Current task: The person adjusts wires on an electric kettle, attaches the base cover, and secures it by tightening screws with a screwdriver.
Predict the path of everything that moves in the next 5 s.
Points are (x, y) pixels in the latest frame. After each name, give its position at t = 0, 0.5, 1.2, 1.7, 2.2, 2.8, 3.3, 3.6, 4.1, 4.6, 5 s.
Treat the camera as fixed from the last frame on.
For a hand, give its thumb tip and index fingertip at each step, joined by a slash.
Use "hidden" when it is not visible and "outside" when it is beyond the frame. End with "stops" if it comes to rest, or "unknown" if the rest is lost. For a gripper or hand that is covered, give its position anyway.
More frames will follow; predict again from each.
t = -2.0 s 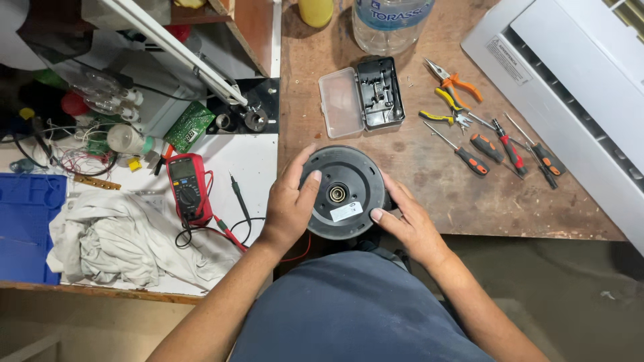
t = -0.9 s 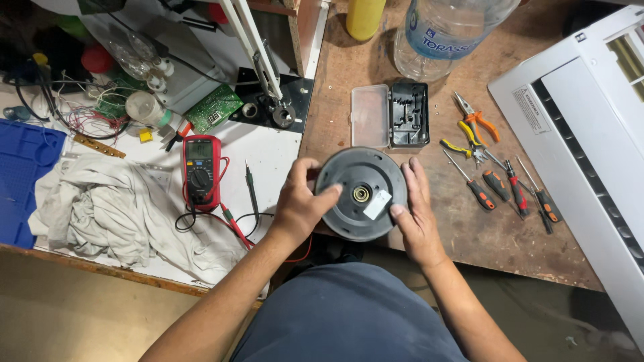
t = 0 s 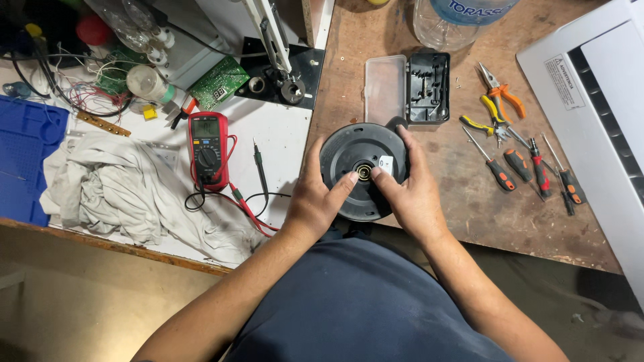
electric kettle body with black handle: (365, 178) (366, 179) (370, 182) (366, 186) (362, 192) (359, 190) (361, 194) (362, 193) (362, 191) (363, 183) (370, 188)
round black kettle base cover: (364, 172) (367, 173) (373, 181) (368, 185) (363, 194) (362, 196) (364, 197) (364, 197) (363, 197) (365, 188) (375, 193)
left hand: (353, 171)/(323, 132) (359, 193)/(320, 140) (366, 205)/(326, 154) (365, 201)/(318, 159) (347, 186)/(314, 167) (350, 188)/(318, 179) (351, 200)/(322, 162) (353, 204)/(323, 166) (349, 191)/(323, 174) (346, 179)/(315, 177) (353, 188)/(333, 153)
right hand: (375, 167)/(400, 121) (360, 174)/(392, 120) (363, 179)/(397, 127) (376, 187)/(385, 127) (375, 186)/(372, 132) (379, 192)/(369, 133) (376, 203)/(384, 139) (376, 203)/(382, 140) (378, 205)/(379, 147) (389, 165)/(390, 135) (418, 159)/(399, 142)

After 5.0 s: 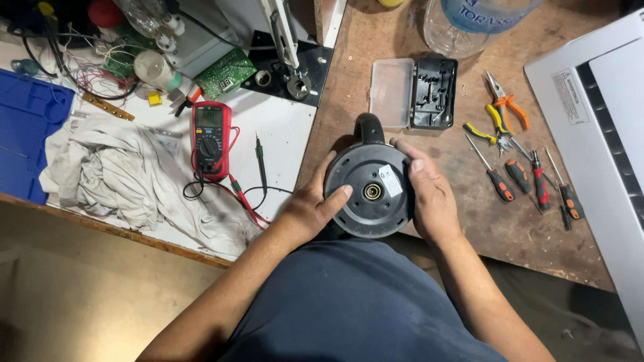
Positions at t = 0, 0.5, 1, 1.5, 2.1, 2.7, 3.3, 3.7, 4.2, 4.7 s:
electric kettle body with black handle: (366, 186) (367, 189) (368, 190) (368, 191) (367, 191) (368, 191) (363, 188) (362, 191) (363, 191) (355, 193)
round black kettle base cover: (371, 191) (371, 194) (373, 198) (376, 206) (372, 202) (379, 200) stops
left hand: (349, 184)/(332, 149) (347, 191)/(331, 155) (357, 199)/(334, 158) (350, 177)/(336, 146) (364, 164)/(377, 139) (361, 166)/(370, 144) (327, 233)/(371, 148) (331, 240)/(367, 154) (337, 207)/(364, 156) (329, 224)/(366, 156)
right hand: (416, 159)/(398, 142) (418, 158)/(398, 141) (413, 162)/(393, 146) (403, 167)/(390, 153) (385, 188)/(396, 153) (346, 253)/(395, 169) (347, 251)/(399, 172) (347, 244)/(399, 178) (338, 247)/(411, 168) (349, 252)/(398, 171)

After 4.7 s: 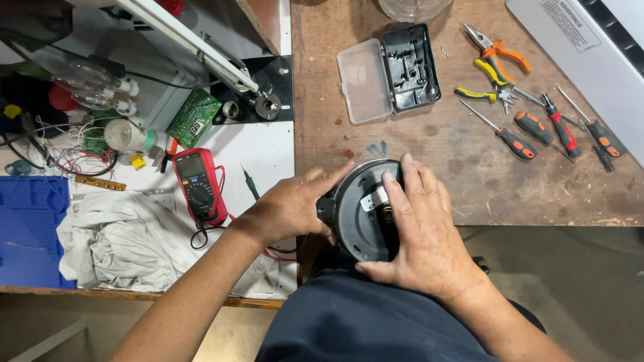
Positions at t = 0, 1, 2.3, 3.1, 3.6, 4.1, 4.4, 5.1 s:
electric kettle body with black handle: (350, 207) (369, 208) (356, 216) (356, 217) (358, 220) (357, 220) (357, 218) (371, 221)
round black kettle base cover: (378, 211) (409, 217) (381, 217) (376, 218) (381, 220) (378, 220) stops
left hand: (335, 244)/(353, 163) (374, 252)/(380, 176) (341, 254)/(335, 184) (339, 255)/(326, 189) (347, 262)/(325, 200) (347, 261)/(324, 198) (346, 263)/(325, 197) (348, 241)/(322, 188)
right hand: (362, 271)/(386, 176) (384, 262)/(424, 177) (363, 278)/(385, 185) (363, 288)/(386, 187) (362, 280)/(390, 188) (363, 278)/(382, 192) (366, 275)/(378, 192) (413, 228)/(415, 181)

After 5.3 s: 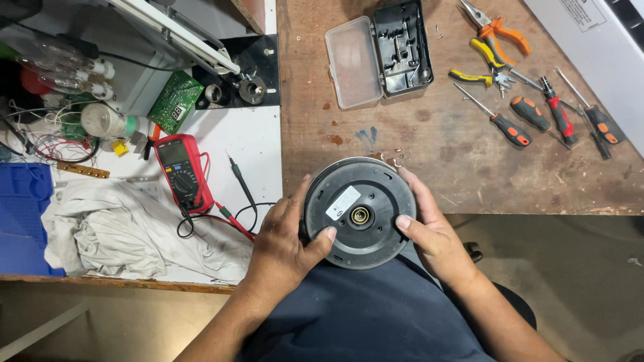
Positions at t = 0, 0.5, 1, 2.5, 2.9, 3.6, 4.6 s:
electric kettle body with black handle: (357, 211) (356, 212) (354, 209) (346, 207) (345, 207) (349, 207) (346, 192)
round black kettle base cover: (360, 214) (359, 216) (357, 216) (354, 212) (349, 210) (351, 211) (340, 177)
left hand: (332, 228)/(308, 173) (330, 230)/(309, 175) (329, 235)/(310, 171) (319, 215)/(315, 165) (319, 207)/(310, 159) (343, 210)/(315, 161) (337, 176)/(297, 146)
right hand: (400, 217)/(404, 166) (400, 202)/(398, 173) (398, 192)/(386, 163) (383, 174)/(365, 154) (382, 169)/(365, 149) (390, 152)/(371, 137) (371, 160)/(355, 122)

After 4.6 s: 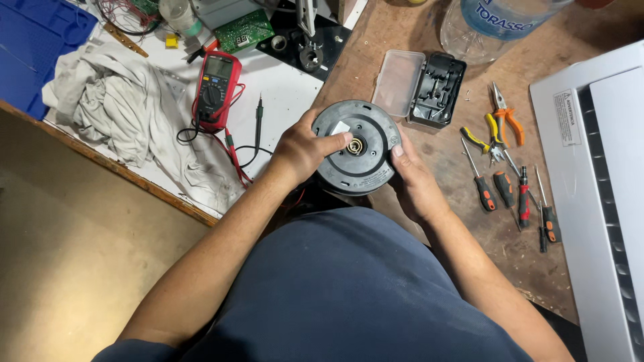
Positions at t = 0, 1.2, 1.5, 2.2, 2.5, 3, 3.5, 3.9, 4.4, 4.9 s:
round black kettle base cover: (355, 147) (344, 160) (343, 165) (350, 158) (351, 159) (349, 157) (351, 162) stops
small silver screw: (470, 90) (470, 90) (469, 94) hidden hidden hidden (358, 134) (352, 136) (355, 138) (357, 135)
left hand: (358, 139)/(333, 110) (339, 154)/(331, 108) (337, 160)/(328, 114) (345, 154)/(337, 107) (347, 153)/(339, 108) (368, 177)/(350, 118) (364, 194)/(355, 121) stops
right hand: (388, 140)/(386, 114) (471, 148)/(475, 144) (469, 103)/(476, 102) (373, 168)/(380, 166) (375, 168)/(377, 160) (370, 176)/(375, 166) (365, 146)/(369, 138) (360, 150)/(360, 143) (365, 150)/(367, 143) (366, 150)/(364, 139)

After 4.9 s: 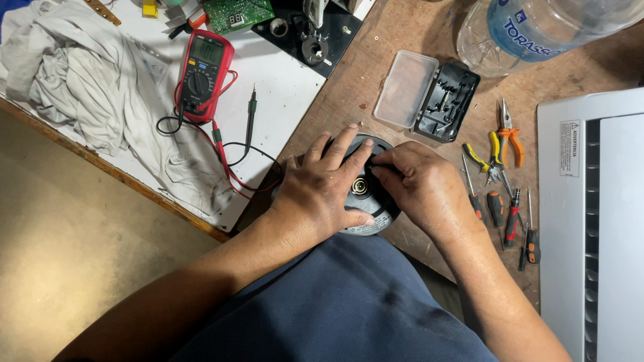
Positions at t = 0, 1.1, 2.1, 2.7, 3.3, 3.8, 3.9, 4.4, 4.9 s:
long black and orange screwdriver: (472, 195) (472, 195) (485, 192) (436, 182) (420, 177) (417, 175) (418, 172) (402, 177) (411, 168)
left hand: (367, 222)/(368, 143) (347, 228)/(367, 149) (358, 227)/(374, 147) (361, 223)/(372, 144) stops
right hand: (375, 173)/(373, 161) (411, 197)/(413, 181) (528, 215)/(585, 189) (472, 186)/(495, 175) (436, 186)/(463, 167) (434, 181)/(433, 147) (436, 163)/(446, 160) (409, 171)/(420, 161) (397, 181)/(405, 112)

